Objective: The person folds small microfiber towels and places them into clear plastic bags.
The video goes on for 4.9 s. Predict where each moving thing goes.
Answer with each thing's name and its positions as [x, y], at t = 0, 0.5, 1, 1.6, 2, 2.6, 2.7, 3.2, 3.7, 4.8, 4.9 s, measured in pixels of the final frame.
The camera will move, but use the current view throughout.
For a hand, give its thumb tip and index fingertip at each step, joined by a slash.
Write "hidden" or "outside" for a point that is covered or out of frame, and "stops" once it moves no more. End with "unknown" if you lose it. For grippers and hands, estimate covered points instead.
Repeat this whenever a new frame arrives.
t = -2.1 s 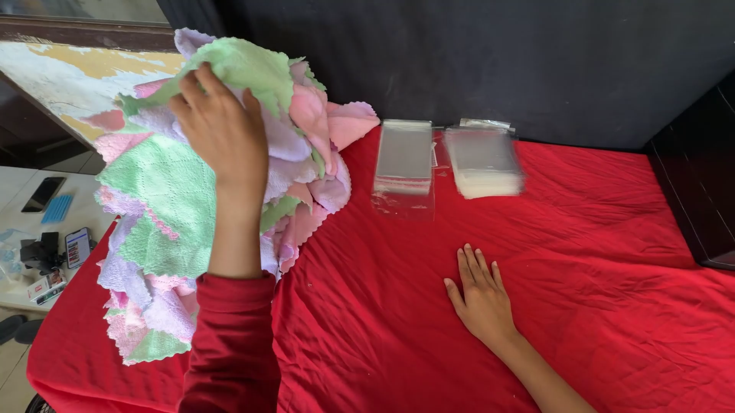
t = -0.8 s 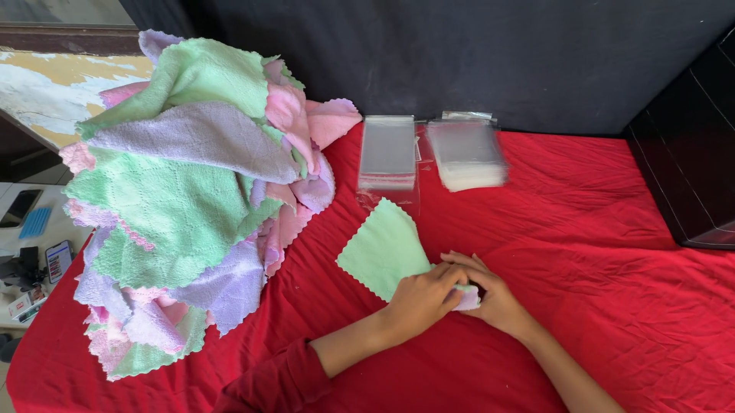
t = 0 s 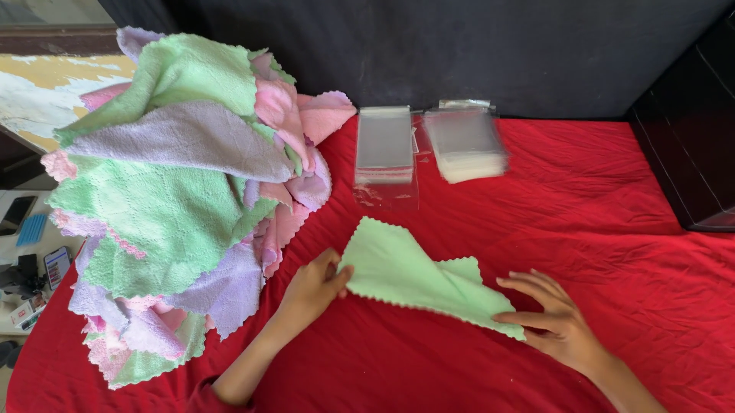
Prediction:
green and lavender microfiber towel: [416, 278] [425, 310] [430, 296] [424, 294] [431, 294] [475, 297] [479, 296] [465, 304] [462, 301] [436, 306] [434, 292]
left hand: [350, 270]/[335, 277] [364, 252]/[352, 242] [381, 249]/[370, 224] [358, 276]/[342, 264] [387, 264]/[376, 256] [467, 293]/[466, 275] [472, 305]/[473, 282] [453, 274]/[462, 263] [438, 261]/[434, 234] [440, 263]/[421, 268] [435, 259]/[422, 260]
right hand: [516, 324]/[495, 320] [486, 270]/[481, 264] [489, 263]/[497, 242] [469, 286]/[481, 246] [469, 286]/[481, 246] [500, 273]/[501, 257] [507, 274]/[510, 272] [504, 279]/[511, 279] [482, 268]/[489, 267] [430, 293]/[432, 289] [426, 305]/[425, 298]

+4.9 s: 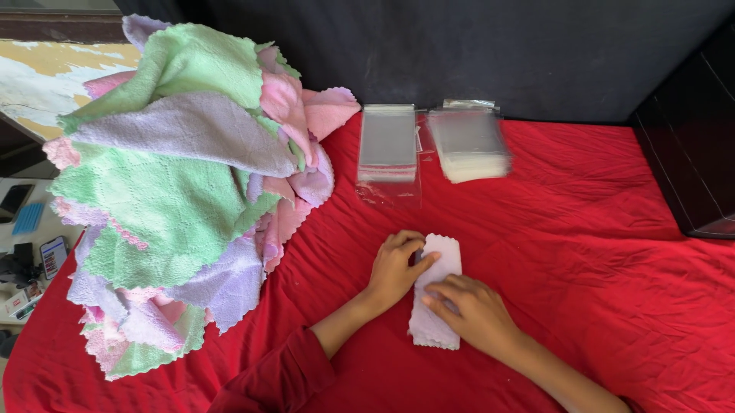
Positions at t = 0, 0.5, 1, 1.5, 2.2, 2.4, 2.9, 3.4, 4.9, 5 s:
green and lavender microfiber towel: [434, 289] [433, 293] [436, 290] [437, 297] [442, 280] [445, 288] stops
clear plastic bag: hidden hidden hidden hidden hidden hidden [473, 141] [423, 257] [438, 265] [425, 259]
left hand: [437, 256]/[424, 256] [433, 256]/[429, 236] [438, 317]/[449, 251] [427, 325]/[445, 311] [446, 308]/[459, 306] [455, 332]/[463, 288] [456, 337]/[467, 291] [398, 236]/[419, 235] [436, 271]/[446, 261] [414, 250]/[430, 241]
right hand: [426, 301]/[426, 294] [444, 329]/[430, 307] [470, 330]/[435, 321] [461, 344]/[445, 334] [461, 281]/[465, 282] [465, 272]/[462, 274] [489, 162]/[475, 154] [434, 313]/[427, 304] [472, 288]/[450, 289] [481, 266]/[465, 266]

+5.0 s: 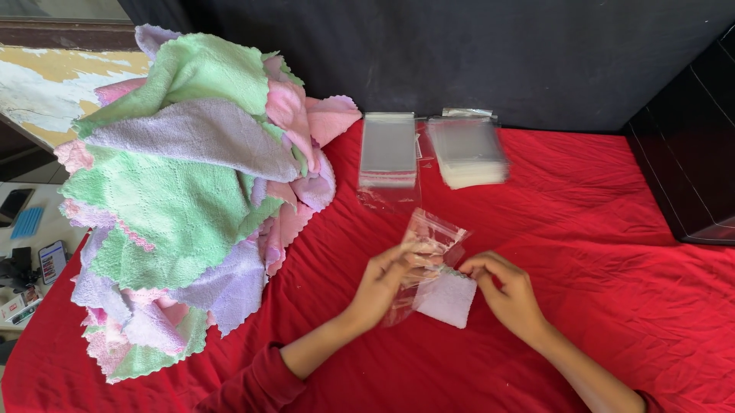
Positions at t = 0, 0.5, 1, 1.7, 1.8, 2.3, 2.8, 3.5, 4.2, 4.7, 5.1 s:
green and lavender microfiber towel: [447, 298] [464, 302] [501, 239] [471, 267] [472, 269] [468, 284] [429, 276] [420, 256] [424, 234] [431, 263] [563, 192]
clear plastic bag: [423, 264] [437, 267] [436, 284] [425, 299] [424, 300] [427, 305] [410, 295] [429, 251] [434, 214] [427, 246] [569, 177]
left hand: [412, 254]/[428, 246] [425, 266]/[443, 256] [433, 285]/[446, 272] [422, 270]/[432, 264] [429, 270]/[445, 263] [436, 279]/[448, 262] [423, 268]/[434, 251] [356, 206]/[411, 216] [406, 245]/[406, 225] [411, 247]/[411, 235] [435, 339]/[451, 299]
right hand: [478, 271]/[462, 271] [470, 301]/[458, 283] [521, 249]/[539, 218] [488, 278]/[496, 230] [487, 280]/[490, 231] [472, 287]/[478, 231] [441, 270]/[444, 242] [454, 254]/[449, 243] [463, 220]/[463, 216] [449, 258]/[442, 238] [583, 196]/[598, 177]

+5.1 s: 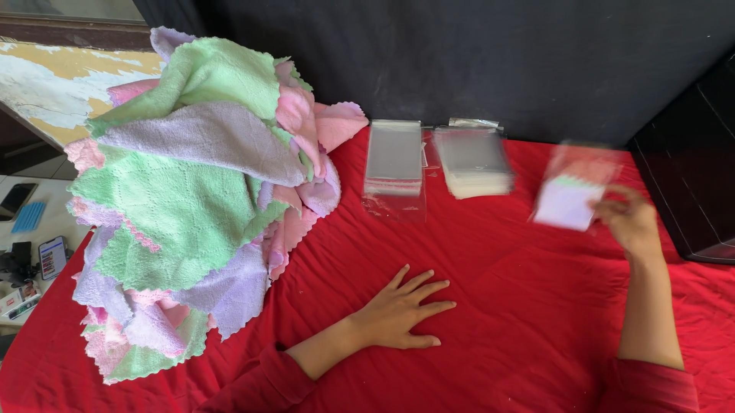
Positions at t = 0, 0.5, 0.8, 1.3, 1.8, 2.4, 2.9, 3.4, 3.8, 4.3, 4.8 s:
green and lavender microfiber towel: [568, 203] [579, 172] stops
clear plastic bag: [574, 188] [582, 167] stops
green and lavender microfiber towel: [207, 137] [207, 137] [207, 137] [232, 140] [416, 279] [432, 283] [446, 253] [449, 259] [439, 316] [436, 316] [432, 311]
left hand: [438, 345]/[454, 305] [436, 336]/[448, 291] [307, 178]/[310, 191] [254, 158]/[242, 147] [431, 270]/[424, 254] [437, 260]/[448, 251] [396, 224]/[405, 218] [387, 280]/[393, 274] [415, 322]/[406, 307] [386, 292]/[374, 255] [369, 266]/[357, 267]
right hand: [587, 208]/[603, 189] [473, 261]/[467, 244] [433, 299]/[422, 279] [433, 298]/[422, 279] [433, 301]/[431, 271] [441, 311]/[453, 264] [500, 248]/[489, 248] [515, 290]/[505, 284] [483, 334]/[467, 318] [478, 298]/[479, 262] [489, 272]/[489, 269]

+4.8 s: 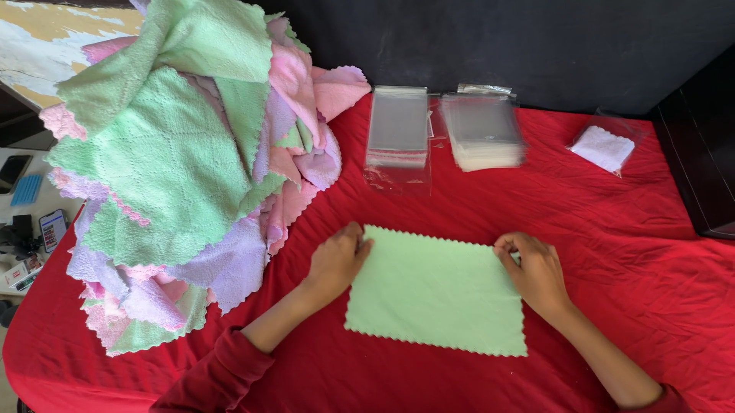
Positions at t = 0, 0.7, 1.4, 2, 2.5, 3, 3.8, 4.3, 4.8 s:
green and lavender microfiber towel: [436, 291] [474, 293] [482, 285] [448, 287] [447, 284] [452, 266] stops
clear plastic bag: hidden hidden hidden hidden hidden hidden [486, 130] [469, 176] [447, 262]
left hand: [372, 246]/[359, 246] [468, 268]/[469, 242] [482, 309]/[482, 271] [447, 240]/[436, 242] [447, 245]/[437, 233] [437, 246]/[448, 257] [459, 314]/[474, 267] [436, 249]/[452, 229] [434, 249]/[444, 237]
right hand: [497, 252]/[497, 249] [509, 275]/[520, 281] [506, 280]/[530, 296] [446, 298]/[445, 290] [476, 327]/[454, 313] [473, 268]/[462, 262] [491, 181]/[491, 166] [481, 206]/[477, 200] [496, 237]/[488, 225]

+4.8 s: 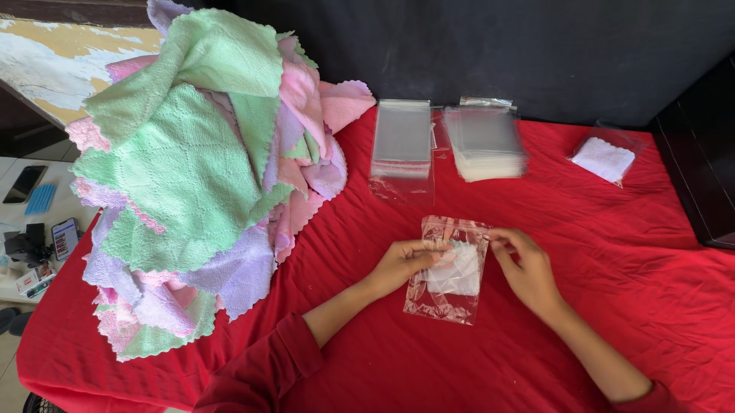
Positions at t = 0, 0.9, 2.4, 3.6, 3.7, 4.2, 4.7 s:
green and lavender microfiber towel: [455, 270] [518, 209] [462, 253] [462, 235] [449, 243] [449, 228] [467, 229]
clear plastic bag: [448, 271] [449, 267] [426, 288] [452, 237] [444, 244] [444, 231] [465, 237]
left hand: [435, 258]/[445, 245] [441, 265]/[451, 248] [449, 268]/[454, 238] [425, 244]/[437, 225] [438, 257]/[443, 228] [440, 248]/[442, 229] [436, 251]/[431, 216]
right hand: [497, 246]/[488, 235] [534, 208]/[557, 188] [472, 250]/[477, 227] [491, 240]/[493, 225] [481, 245]/[482, 230] [480, 227]/[470, 216] [500, 212]/[492, 209]

